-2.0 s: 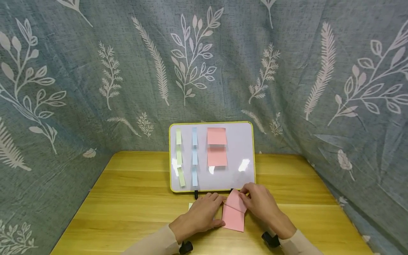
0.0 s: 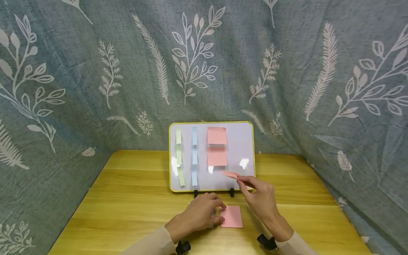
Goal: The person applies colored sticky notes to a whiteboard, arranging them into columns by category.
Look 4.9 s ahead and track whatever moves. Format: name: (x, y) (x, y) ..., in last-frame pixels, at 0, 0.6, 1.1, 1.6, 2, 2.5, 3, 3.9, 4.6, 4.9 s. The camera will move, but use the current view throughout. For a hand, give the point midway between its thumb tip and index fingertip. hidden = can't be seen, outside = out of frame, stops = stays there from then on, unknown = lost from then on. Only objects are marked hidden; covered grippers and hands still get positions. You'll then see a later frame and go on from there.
pink sticky note: (231, 175) (224, 174) (221, 174) (218, 175) stops
left hand: (229, 211) (221, 187) (215, 154) (214, 137) (214, 139) (213, 150) (213, 153) (212, 157) (216, 182) (216, 186)
right hand: (242, 178) (234, 179) (230, 179) (227, 179) (225, 179) (224, 178) (222, 178) stops

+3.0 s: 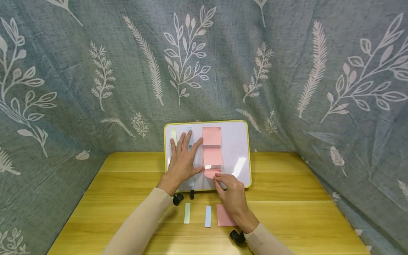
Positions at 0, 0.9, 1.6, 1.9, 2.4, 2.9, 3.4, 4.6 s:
left hand: (208, 153) (208, 157) (212, 182) (212, 185) stops
right hand: (218, 177) (217, 179) (218, 179) (218, 180) (215, 178) (214, 183) (213, 185) (217, 184)

